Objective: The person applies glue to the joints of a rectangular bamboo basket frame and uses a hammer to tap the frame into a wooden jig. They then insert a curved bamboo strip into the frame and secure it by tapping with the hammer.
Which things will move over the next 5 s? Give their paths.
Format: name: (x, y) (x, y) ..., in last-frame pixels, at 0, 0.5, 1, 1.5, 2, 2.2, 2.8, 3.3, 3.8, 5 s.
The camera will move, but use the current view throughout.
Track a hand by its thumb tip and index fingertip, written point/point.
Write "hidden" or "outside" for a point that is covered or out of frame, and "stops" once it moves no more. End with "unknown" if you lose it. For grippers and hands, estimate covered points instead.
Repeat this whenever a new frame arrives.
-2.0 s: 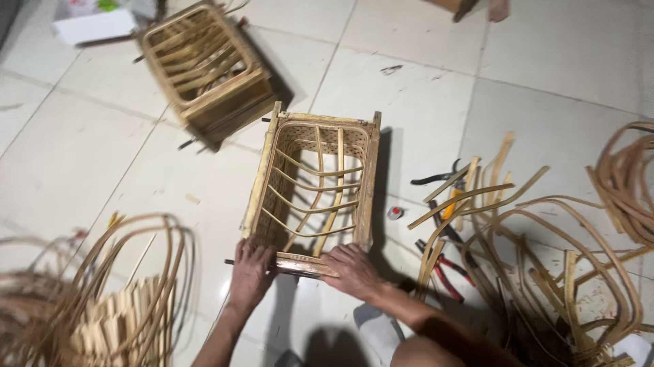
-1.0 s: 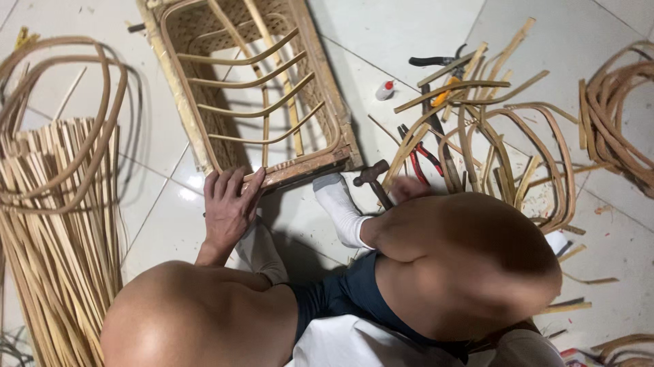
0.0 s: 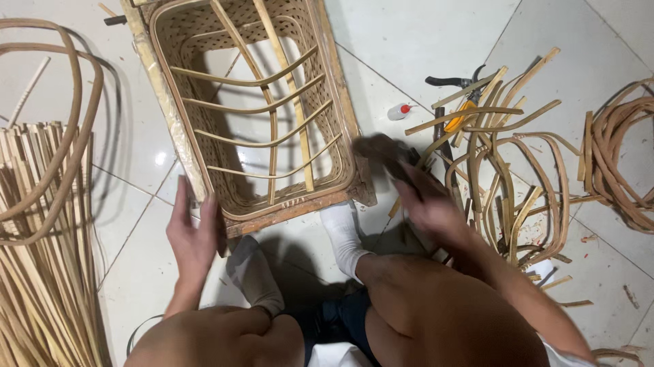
bamboo basket frame in wooden jig: (253, 107) (250, 102) (252, 103) (259, 126) (260, 126) (260, 121) (267, 113) (265, 114) (263, 110) (262, 102)
hammer: (407, 178) (379, 107) (348, 22) outside (243, 2) (177, 5) (196, 128) (212, 158) (243, 216) (391, 164)
left hand: (213, 204)/(181, 178) (213, 195)/(203, 177) (207, 186)/(203, 176) (206, 180)/(206, 174) (207, 175)/(203, 168) (205, 174)/(203, 167) (223, 216)/(215, 200) (240, 233)/(221, 209) (252, 244)/(227, 211) (263, 238)/(278, 209)
right hand: (410, 186)/(405, 187) (373, 109)/(368, 101) (346, 28)/(335, 26) outside (248, 2)/outside (191, 15)/(183, 7) (209, 142)/(193, 118) (222, 173)/(210, 149) (260, 230)/(240, 203) (397, 181)/(389, 151)

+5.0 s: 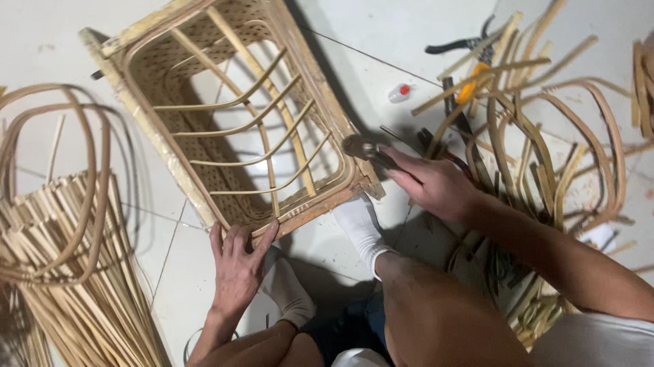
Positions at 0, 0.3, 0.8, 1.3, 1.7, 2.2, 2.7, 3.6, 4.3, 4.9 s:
bamboo basket frame in wooden jig: (240, 112) (249, 114) (257, 118) (258, 128) (248, 113) (252, 89) (213, 103) (210, 169) (208, 170) (214, 168)
hammer: (386, 161) (363, 105) (321, 8) outside (411, 188) (472, 158) (451, 152) (325, 143) (339, 157) (345, 168)
left hand: (267, 250)/(275, 222) (239, 220)/(216, 197) (208, 181)/(198, 169) (210, 185)/(195, 175) (255, 212)/(220, 187) (243, 208)/(239, 185) (328, 193)/(302, 185) (296, 227)/(279, 202) (292, 239)/(281, 212) (282, 241)/(267, 218)
right hand: (395, 179)/(383, 146) (363, 114)/(358, 93) (324, 22)/(314, 10) outside (415, 201)/(410, 187) (473, 179)/(467, 167) (439, 171)/(449, 161) (322, 157)/(327, 160) (325, 173)/(334, 169) (345, 181)/(351, 172)

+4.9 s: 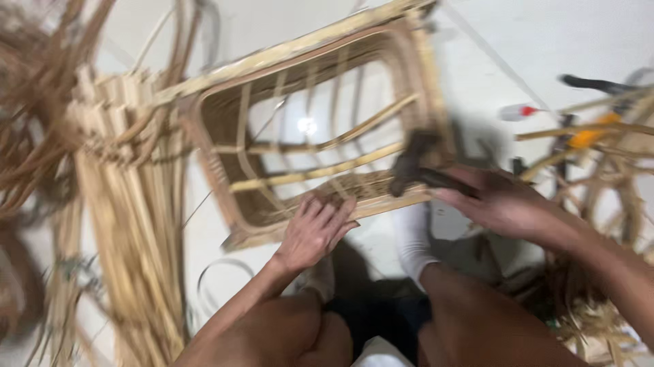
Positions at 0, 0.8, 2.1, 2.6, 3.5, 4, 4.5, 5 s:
bamboo basket frame in wooden jig: (312, 127) (336, 132) (345, 139) (332, 140) (348, 134) (353, 133) stops
hammer: (450, 183) (246, 216) (488, 245) (476, 235) stops
small glue bottle with red tip: (517, 112) (517, 112) (517, 112) (517, 112) (346, 86) (291, 69) (288, 71) (287, 75)
left hand: (349, 226)/(346, 200) (252, 230)/(249, 217) (386, 244)/(387, 207) (423, 218)/(425, 191) (234, 124)/(217, 113) stops
right hand: (444, 196)/(445, 184) (257, 217)/(253, 216) (477, 247)/(484, 234) (495, 202)/(493, 196) (339, 101)/(341, 70) (274, 74)/(282, 46) (277, 81)/(280, 54) (283, 73)/(274, 52)

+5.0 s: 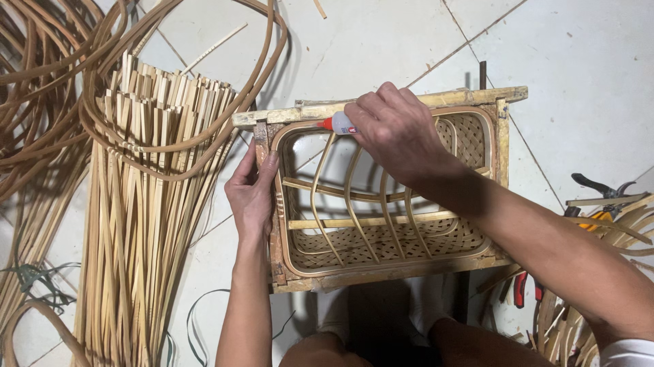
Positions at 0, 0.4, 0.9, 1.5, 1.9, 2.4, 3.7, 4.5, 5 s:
bamboo basket frame in wooden jig: (386, 191) (386, 191) (381, 192) (377, 198) (371, 200) (364, 197) (354, 187) stops
small glue bottle with red tip: (342, 123) (347, 122) (364, 124) (427, 125) (439, 126) (486, 124) (503, 196) (501, 215) (510, 249)
left hand: (275, 159)/(258, 140) (275, 159)/(258, 140) (274, 158)/(257, 139) (272, 161)/(256, 141) (270, 162)/(254, 144) (266, 159)/(255, 142) (287, 206)/(282, 188) (326, 286)/(312, 259) (328, 286)/(314, 259)
right hand: (350, 127)/(351, 108) (353, 123)/(358, 108) (375, 133)/(373, 110) (428, 131)/(431, 114) (436, 142)/(440, 116) (483, 136)/(486, 111) (489, 199)/(487, 209) (490, 220)/(482, 225) (499, 254)/(492, 257)

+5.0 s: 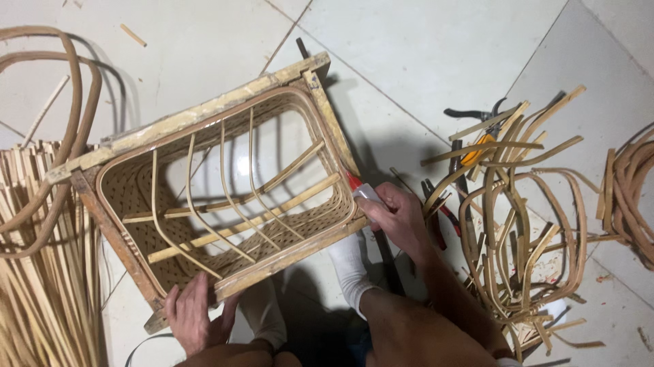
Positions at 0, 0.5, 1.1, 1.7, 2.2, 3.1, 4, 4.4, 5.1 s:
bamboo basket frame in wooden jig: (225, 192) (225, 191) (221, 190) (214, 165) (215, 164) (240, 152) (240, 154) (242, 156) (240, 160)
small glue bottle with red tip: (364, 192) (364, 194) (383, 234) (363, 206) (357, 203) (329, 218) (286, 233) (302, 232) (257, 254)
left hand: (237, 293)/(201, 274) (240, 294)/(202, 276) (238, 295)/(202, 278) (236, 269)/(225, 259) (234, 268)/(228, 258) (188, 274)/(168, 256) (184, 275)/(165, 256) (185, 278)/(164, 257) (181, 282)/(161, 261)
right hand: (363, 200)/(365, 205) (361, 201)/(368, 209) (386, 245)/(387, 250) (373, 219)/(366, 191) (378, 213)/(366, 193) (350, 230)/(337, 208) (307, 243)/(289, 223) (318, 242)/(311, 223) (278, 264)/(259, 247)

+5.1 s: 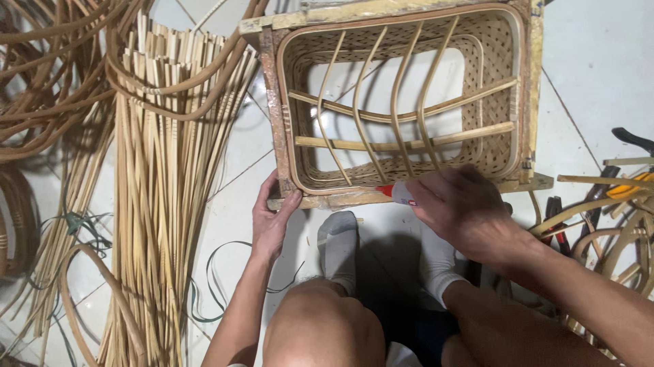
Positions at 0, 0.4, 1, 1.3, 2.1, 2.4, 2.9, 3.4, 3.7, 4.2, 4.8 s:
bamboo basket frame in wooden jig: (401, 102) (406, 103) (405, 102) (408, 102) (407, 101) (407, 101) (406, 100) (407, 94) (413, 92) (407, 97) (399, 90)
small glue bottle with red tip: (402, 193) (381, 193) (365, 195) (352, 195) (306, 144) (299, 144) (296, 109) (296, 83) (301, 77) (294, 31) outside
left hand: (300, 195)/(283, 169) (303, 195)/(285, 170) (304, 197)/(286, 172) (302, 196)/(287, 170) (301, 195)/(288, 170) (301, 193)/(289, 169) (302, 191)/(289, 168) (303, 189)/(289, 166) (308, 186)/(293, 163) (307, 184)/(294, 161) (304, 177)/(292, 154)
right hand: (417, 211)/(411, 186) (398, 210)/(388, 188) (382, 208)/(369, 190) (368, 204)/(360, 191) (331, 119)/(288, 103) (319, 128)/(290, 124) (315, 85)/(289, 83) (302, 66)/(283, 57) (309, 59)/(291, 54) (303, 12)/(296, 8) (388, 4)/outside

